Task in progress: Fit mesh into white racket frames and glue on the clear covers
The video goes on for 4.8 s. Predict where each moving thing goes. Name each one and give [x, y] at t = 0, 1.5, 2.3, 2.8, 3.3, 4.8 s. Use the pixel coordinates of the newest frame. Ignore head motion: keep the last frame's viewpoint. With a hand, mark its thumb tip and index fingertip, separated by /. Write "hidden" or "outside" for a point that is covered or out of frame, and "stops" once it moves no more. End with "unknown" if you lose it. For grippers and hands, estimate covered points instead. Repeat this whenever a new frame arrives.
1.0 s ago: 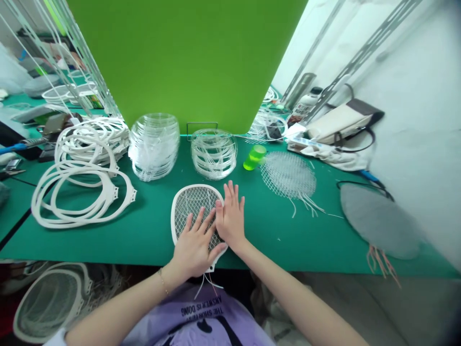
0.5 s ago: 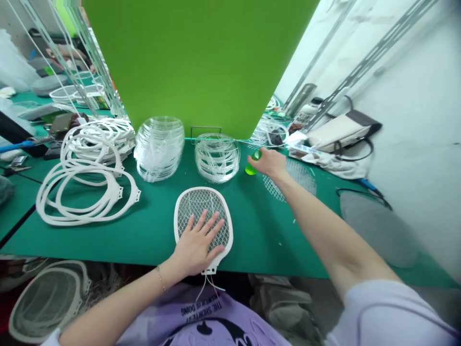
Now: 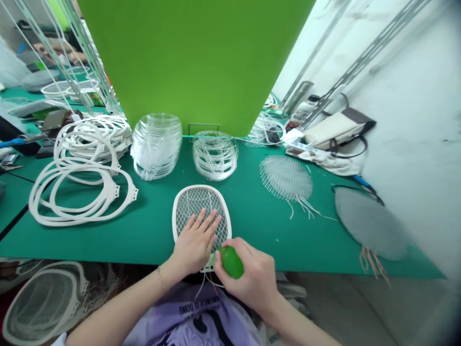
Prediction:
white racket head with mesh: [202, 225] [202, 225] [202, 225] [202, 225] [202, 225] [187, 253]
green glue bottle: [230, 261] [206, 178] [162, 223] [223, 185] [256, 163] [256, 163]
left hand: [214, 236]/[222, 218] [232, 253]/[230, 218] [230, 254]/[228, 219] [232, 253]/[230, 219] [210, 226]/[207, 201] [142, 271]/[155, 256]
right hand: [225, 254]/[226, 252] [199, 173]/[203, 169] [154, 214]/[155, 208] [215, 175]/[220, 173] [254, 153]/[269, 148] [225, 256]/[222, 269]

